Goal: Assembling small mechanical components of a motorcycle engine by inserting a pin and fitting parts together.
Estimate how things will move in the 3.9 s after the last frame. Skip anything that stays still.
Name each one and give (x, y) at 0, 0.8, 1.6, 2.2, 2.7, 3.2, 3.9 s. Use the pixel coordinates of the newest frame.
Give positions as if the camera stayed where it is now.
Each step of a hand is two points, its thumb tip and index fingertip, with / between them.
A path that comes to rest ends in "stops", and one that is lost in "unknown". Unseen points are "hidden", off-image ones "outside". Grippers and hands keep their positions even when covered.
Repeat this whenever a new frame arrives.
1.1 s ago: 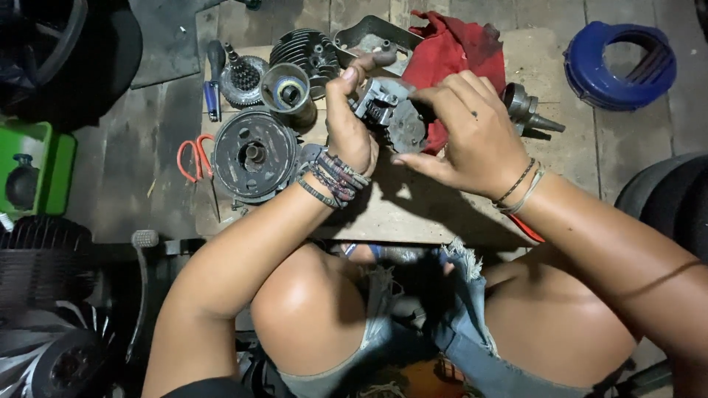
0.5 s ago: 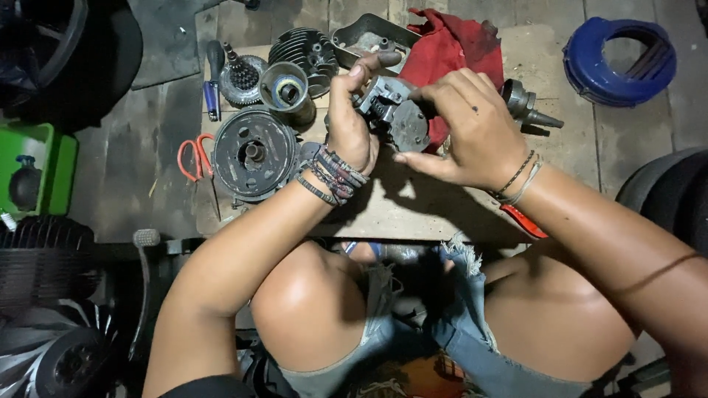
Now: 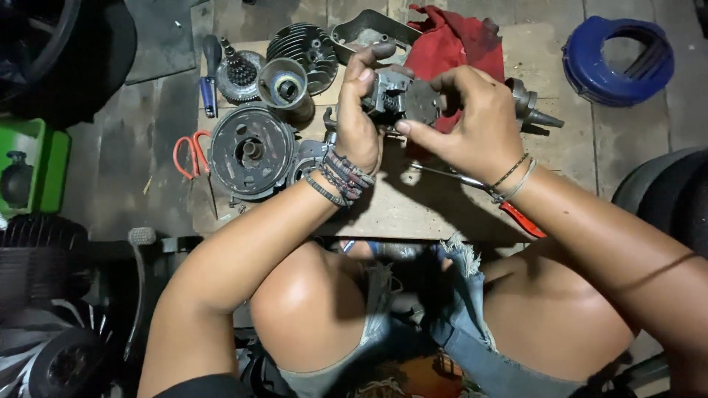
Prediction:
grey metal gear selector assembly with spring and notched plate: (400, 99) (396, 121) (406, 98) (405, 102) (404, 100) (401, 105) (392, 118)
left hand: (368, 76)/(390, 51) (358, 54)/(411, 72) (376, 79)/(402, 46) (360, 71)/(400, 55) (371, 81)/(399, 57) (368, 79)/(398, 59) (352, 68)/(402, 67)
right hand: (401, 123)/(435, 92) (396, 172)/(417, 108) (403, 121)/(439, 80) (397, 141)/(433, 90) (396, 132)/(431, 87) (394, 140)/(431, 91) (397, 169)/(411, 103)

